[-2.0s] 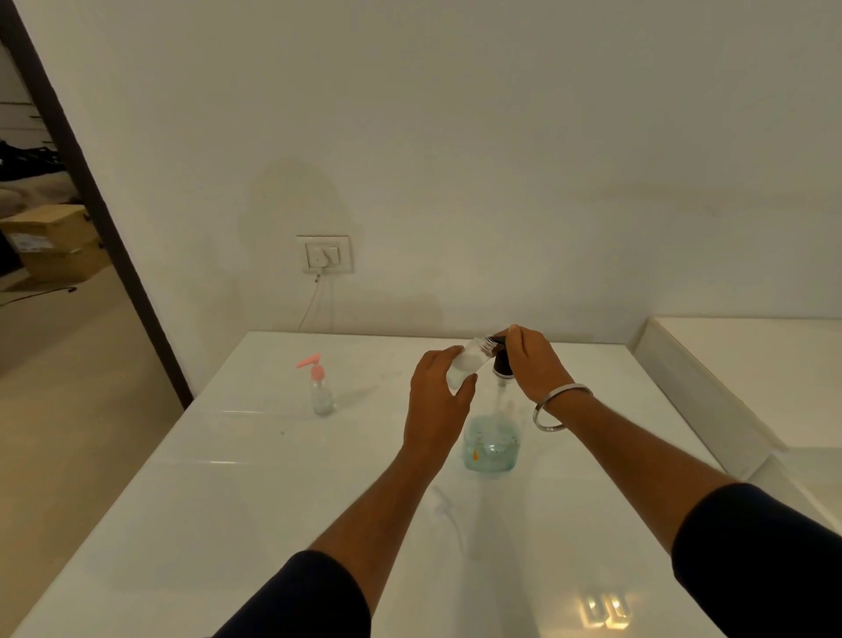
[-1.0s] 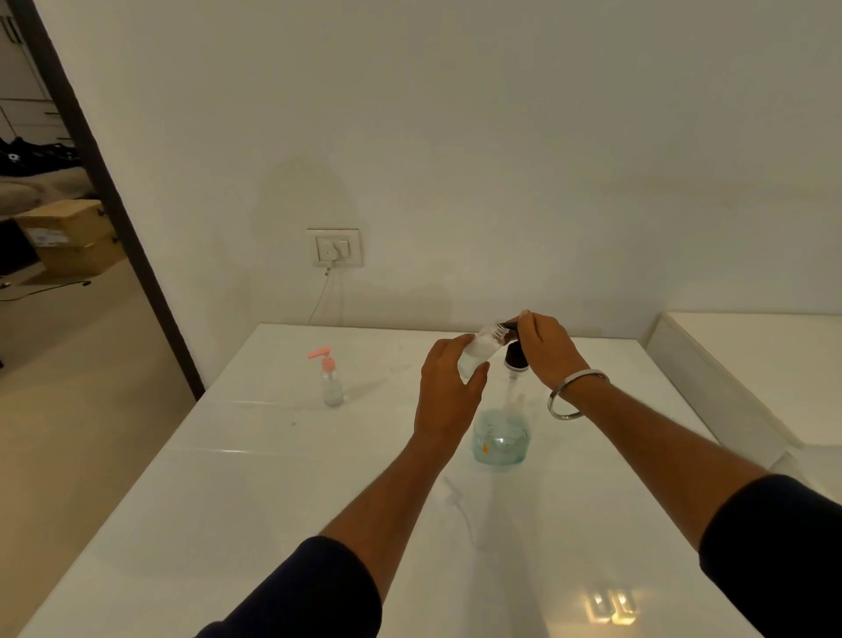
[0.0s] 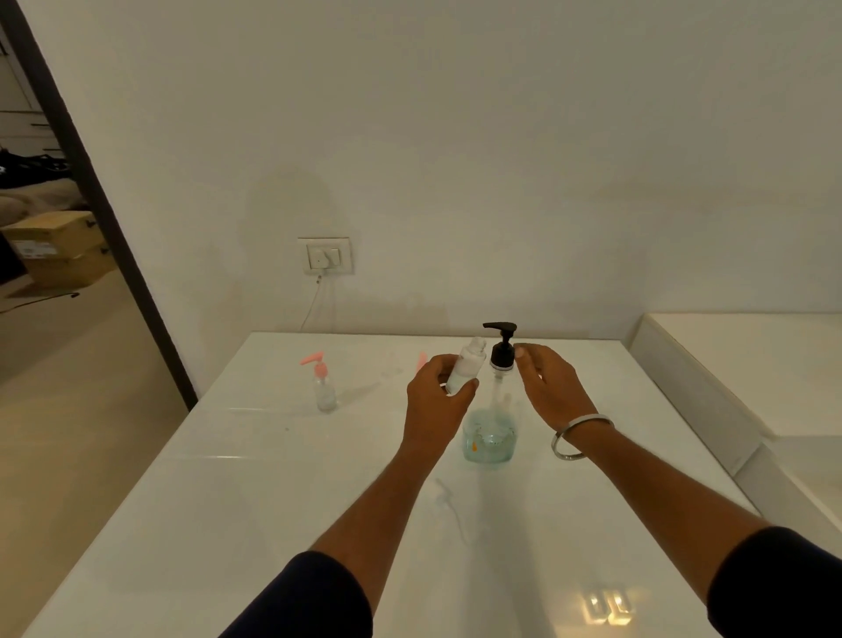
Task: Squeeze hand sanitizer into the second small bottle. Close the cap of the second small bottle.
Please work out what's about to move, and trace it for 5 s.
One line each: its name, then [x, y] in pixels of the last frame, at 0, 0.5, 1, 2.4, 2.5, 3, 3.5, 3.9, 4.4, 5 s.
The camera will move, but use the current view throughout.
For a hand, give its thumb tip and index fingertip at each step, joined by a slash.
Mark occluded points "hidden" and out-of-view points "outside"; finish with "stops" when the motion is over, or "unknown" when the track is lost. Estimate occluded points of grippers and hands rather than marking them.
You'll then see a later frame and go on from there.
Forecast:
small clear bottle (white spray top): [466, 366] [456, 448] [415, 495] [397, 503] [397, 502] [397, 503] stops
white spray cap with tube: [443, 493] hidden hidden [426, 399] [425, 395] [418, 420] [390, 476] stops
left hand: [477, 380]/[467, 364] [469, 459]/[457, 436] [429, 505]/[413, 483] [403, 493]/[398, 499] [403, 492]/[398, 499] [403, 493]/[399, 496] [407, 499]/[397, 492] stops
right hand: [520, 350]/[514, 348] [540, 459]/[527, 440] [477, 504]/[468, 495] [428, 391]/[430, 383] [428, 387]/[428, 380] [420, 416]/[424, 404] [390, 474]/[393, 459] [395, 475]/[402, 461] [386, 483]/[405, 451] [384, 488]/[403, 453]

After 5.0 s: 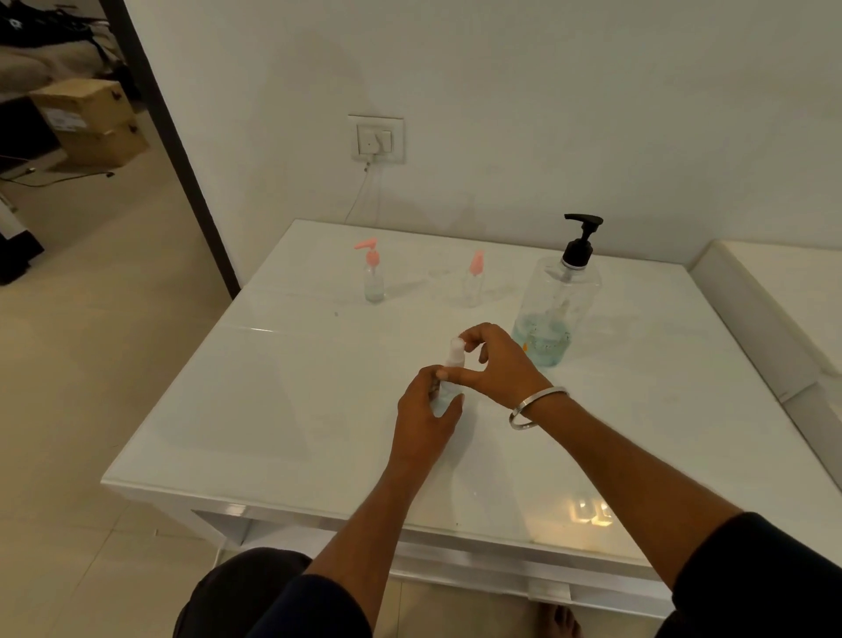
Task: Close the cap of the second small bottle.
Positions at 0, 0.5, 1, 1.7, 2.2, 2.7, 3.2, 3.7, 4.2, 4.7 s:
right hand: [440, 370]/[459, 341] [435, 369]/[466, 356] [440, 367]/[467, 357] [438, 380]/[458, 352] [438, 373]/[463, 358] stops

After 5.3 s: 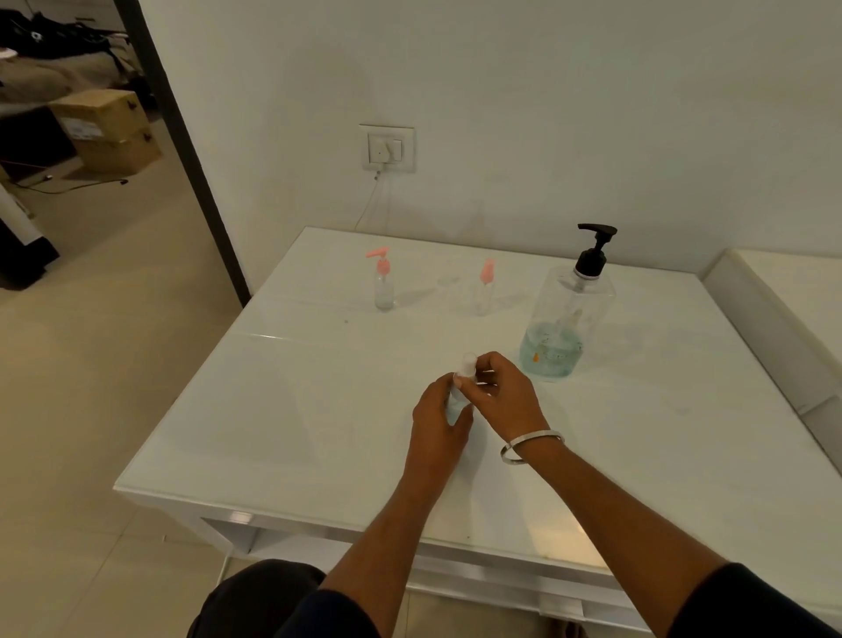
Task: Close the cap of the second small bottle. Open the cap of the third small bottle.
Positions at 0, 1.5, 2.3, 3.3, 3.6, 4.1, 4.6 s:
small clear bottle (white spray top): [459, 400] [435, 303] stops
white spray cap with tube: [467, 368] [437, 279] stops
small clear bottle (pink spray top): [484, 299] [484, 299] [486, 298] [477, 394] [473, 397] [466, 401] [465, 400]
pink spray cap with tube: [488, 272] [488, 272] [490, 272] [486, 363] stops
left hand: [475, 393]/[460, 389] [440, 346]/[434, 328] [471, 334]/[470, 330] [466, 407]/[454, 383] [475, 415]/[459, 388] [477, 407]/[459, 386] [483, 402]/[453, 386]
right hand: [457, 375]/[469, 369] [459, 325]/[471, 310] [479, 302]/[492, 295] [469, 396]/[481, 385] [464, 397]/[477, 390] [464, 368]/[478, 364] [469, 364]/[476, 362]

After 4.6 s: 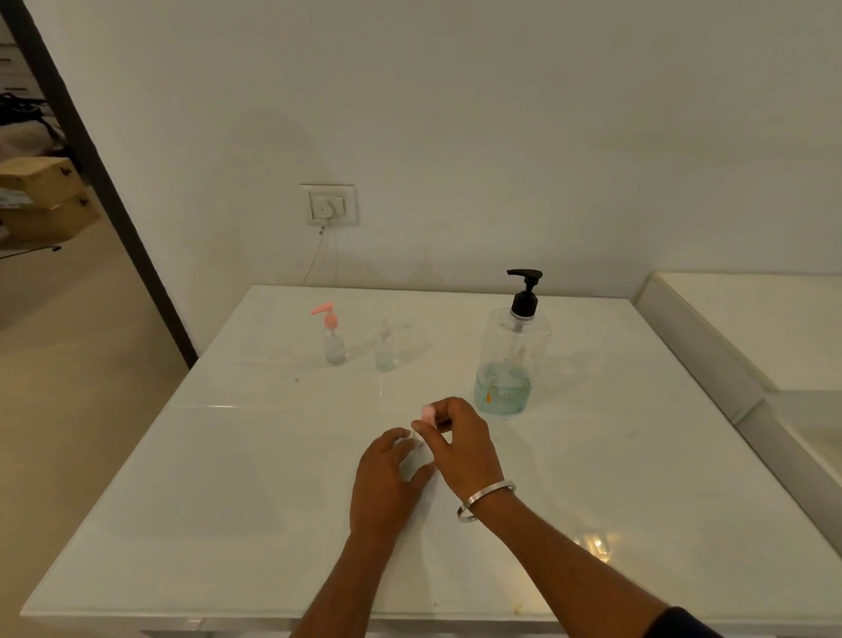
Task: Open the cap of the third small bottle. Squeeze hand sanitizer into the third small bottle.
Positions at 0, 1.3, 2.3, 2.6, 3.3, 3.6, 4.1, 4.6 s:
small clear bottle (pink spray top): [420, 453] [418, 452] [417, 453] [417, 452] [422, 445] [421, 447] [419, 443] [430, 413]
pink spray cap with tube: [429, 417] [423, 416] [423, 417] [425, 414] [460, 346] [459, 394] [451, 442] [447, 446]
left hand: [438, 452]/[409, 437] [432, 457]/[414, 436] [433, 459]/[414, 437] [436, 457]/[414, 437] [434, 459]/[416, 438] [437, 459]/[412, 435] [435, 452]/[413, 431] [442, 426]/[427, 411]
right hand: [419, 415]/[426, 412] [422, 413]/[422, 407] [418, 415]/[417, 402] [422, 417]/[422, 405] [459, 345]/[457, 332] [455, 390]/[457, 398] [441, 438]/[460, 425] [490, 419]/[502, 418]

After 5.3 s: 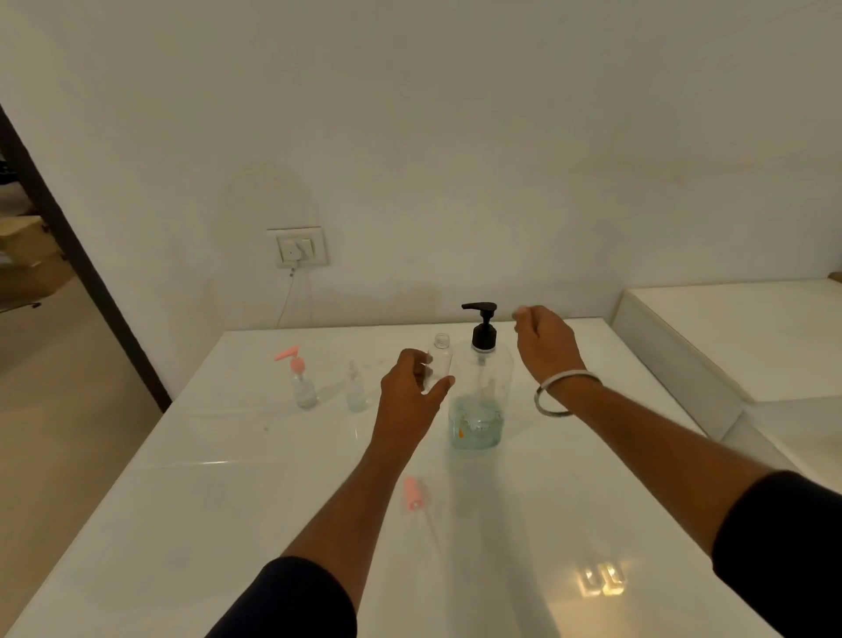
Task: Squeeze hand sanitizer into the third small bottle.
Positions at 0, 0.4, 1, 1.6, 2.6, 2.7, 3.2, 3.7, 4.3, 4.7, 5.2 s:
small clear bottle (pink spray top): [438, 362] [446, 335] stops
left hand: [451, 377]/[432, 363] [453, 345]/[438, 326] [448, 344]/[437, 314] [446, 341]/[436, 309] [448, 347]/[432, 324] stops
right hand: [525, 304]/[518, 323] [491, 287]/[477, 316] [484, 291]/[480, 316] [485, 292]/[475, 314] [485, 305]/[469, 322] [485, 305]/[469, 321] [486, 304]/[473, 325] [487, 298]/[467, 312] [487, 293]/[467, 309] [486, 303]/[466, 318] [484, 305]/[469, 320]

